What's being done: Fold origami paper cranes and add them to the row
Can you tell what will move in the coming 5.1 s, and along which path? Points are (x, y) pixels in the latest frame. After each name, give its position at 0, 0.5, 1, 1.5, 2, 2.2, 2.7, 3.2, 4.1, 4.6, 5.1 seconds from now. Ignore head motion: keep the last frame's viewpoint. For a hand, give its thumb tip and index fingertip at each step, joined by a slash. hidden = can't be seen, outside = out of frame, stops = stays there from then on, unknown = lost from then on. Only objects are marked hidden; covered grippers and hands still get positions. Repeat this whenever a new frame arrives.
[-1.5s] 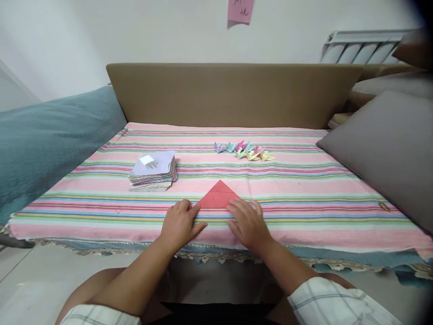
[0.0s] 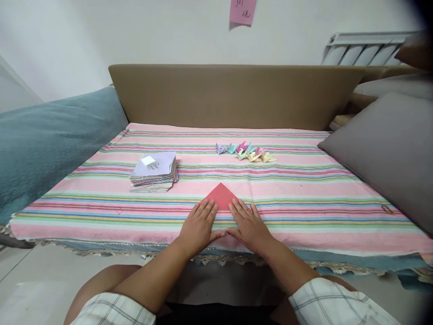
red origami paper: (221, 199) (221, 199) (222, 198) (221, 200) (221, 212) (223, 213) (225, 206) (225, 209) (223, 209) (220, 198) (220, 199)
left hand: (224, 233)/(219, 207) (200, 221)/(193, 204) (203, 206)/(201, 198) (200, 207)/(202, 207) (196, 204)/(202, 206) (208, 211)/(214, 205) (217, 226)/(222, 216) (204, 214)/(211, 211) (203, 216)/(209, 206) (201, 208)/(202, 208) (203, 205)/(196, 212)
right hand: (226, 228)/(228, 205) (242, 220)/(245, 205) (245, 209)/(244, 202) (249, 210)/(244, 208) (246, 212)/(238, 212) (243, 209)/(237, 210) (244, 210)/(240, 213) (239, 216)/(235, 211) (240, 218)/(236, 207) (243, 208)/(239, 207) (241, 202)/(246, 209)

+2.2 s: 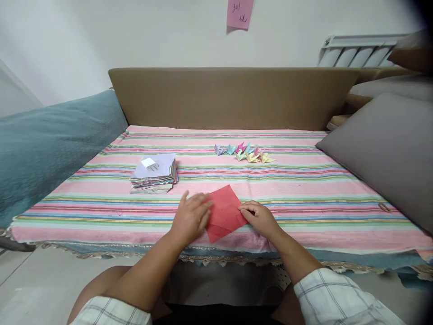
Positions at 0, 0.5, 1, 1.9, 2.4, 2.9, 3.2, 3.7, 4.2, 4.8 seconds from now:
red origami paper: (223, 213) (225, 207) (224, 209) (223, 209) (220, 198) stops
left hand: (208, 212)/(214, 205) (217, 227)/(222, 216) (204, 214)/(211, 212) (203, 217)/(209, 207) (201, 209)/(202, 209) (202, 205)/(196, 212) (202, 205)/(202, 200) (232, 235)/(227, 207) (228, 232)/(227, 209) (231, 233)/(232, 208)
right hand: (242, 209)/(237, 210) (244, 210)/(239, 214) (238, 216)/(235, 211) (240, 219)/(236, 207) (243, 208)/(239, 207) (241, 202)/(246, 209) (240, 202)/(247, 209) (241, 201)/(245, 207) (221, 237)/(221, 211) (232, 225)/(234, 208)

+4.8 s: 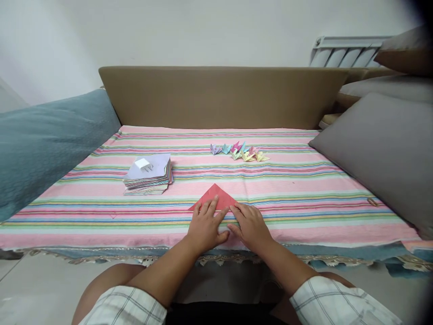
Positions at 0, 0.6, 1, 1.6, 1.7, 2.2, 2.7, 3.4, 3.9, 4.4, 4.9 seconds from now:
red origami paper: (216, 198) (216, 199) (214, 201) (216, 201) (216, 201) (214, 206) (218, 207) (214, 206) (214, 201) stops
left hand: (227, 232)/(228, 207) (211, 233)/(208, 210) (194, 223)/(191, 214) (196, 213)/(198, 204) (195, 212)/(197, 207) (190, 207)/(197, 203) (207, 222)/(212, 213) (198, 217)/(199, 217) (198, 208)/(192, 212) (227, 243)/(225, 209) (222, 238)/(218, 210)
right hand: (228, 225)/(230, 208) (230, 224)/(231, 208) (230, 223)/(230, 208) (238, 209)/(238, 197) (239, 209)/(238, 199) (241, 215)/(232, 213) (224, 232)/(220, 231) (236, 212)/(233, 208) (237, 202)/(238, 208) (235, 203)/(239, 207) (221, 233)/(219, 213)

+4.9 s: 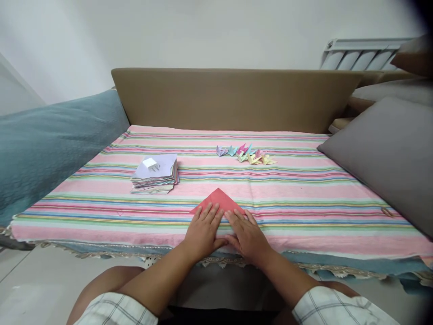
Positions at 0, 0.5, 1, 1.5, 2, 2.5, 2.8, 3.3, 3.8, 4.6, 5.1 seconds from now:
red origami paper: (219, 201) (219, 204) (219, 203) (221, 200) (220, 209) (218, 213) (221, 196) (224, 209) (222, 207) (224, 206) (224, 203)
left hand: (227, 240)/(223, 211) (207, 240)/(206, 210) (199, 215)/(197, 200) (199, 214)/(201, 200) (199, 212)/(203, 201) (197, 214)/(203, 212) (200, 204)/(197, 205) (211, 201)/(203, 206) (214, 205)/(212, 202) (217, 218)/(218, 215) (217, 208)/(215, 210)
right hand: (226, 235)/(224, 215) (243, 219)/(240, 207) (241, 214)/(240, 204) (244, 214)/(239, 217) (242, 216)/(238, 220) (244, 214)/(239, 213) (247, 209)/(245, 209) (246, 203)/(245, 194) (226, 216)/(225, 208) (227, 216)/(223, 206) (227, 210)/(223, 200)

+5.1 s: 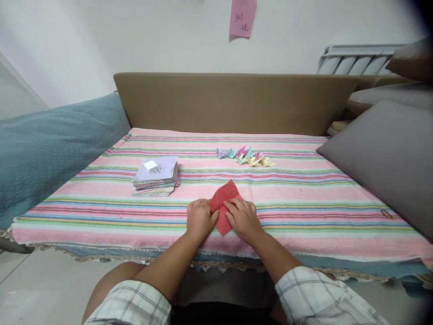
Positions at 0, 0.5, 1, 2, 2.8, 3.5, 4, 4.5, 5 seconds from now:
red origami paper: (225, 205) (226, 215) (228, 213) (226, 217) (229, 214) (229, 214) (227, 215) (226, 220) (227, 220)
left hand: (218, 210)/(216, 213) (217, 223)/(223, 212) (227, 238)/(224, 214) (218, 213)/(220, 212) (218, 212)/(217, 216) (218, 212)/(217, 215) (218, 213)/(218, 214) (216, 214)/(218, 215) (216, 217)/(220, 210)
right hand: (227, 212)/(224, 203) (230, 214)/(227, 208) (232, 217)/(230, 216) (227, 222)/(222, 213) (238, 208)/(240, 195) (235, 212)/(232, 200) (234, 216)/(231, 208) (232, 233)/(230, 220) (237, 220)/(232, 218)

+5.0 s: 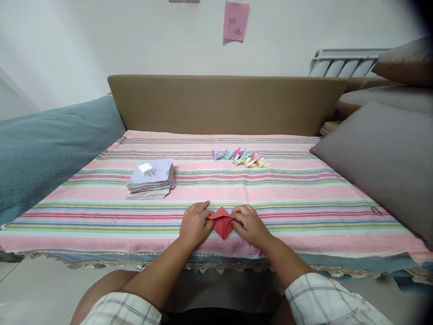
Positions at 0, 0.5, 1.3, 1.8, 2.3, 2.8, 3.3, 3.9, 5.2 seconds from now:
left hand: (212, 219)/(216, 212) (224, 240)/(226, 208) (226, 249)/(228, 216) (226, 248)/(227, 214) (226, 249)/(230, 220) (217, 260)/(230, 233) (217, 270)/(227, 238) (215, 229)/(226, 211) (218, 256)/(228, 235)
right hand: (232, 221)/(228, 220) (235, 220)/(229, 220) (236, 228)/(224, 227) (232, 237)/(226, 241) (235, 213)/(229, 208) (228, 220)/(221, 215) (223, 218)/(220, 209) (220, 230)/(220, 208) (230, 225)/(223, 222)

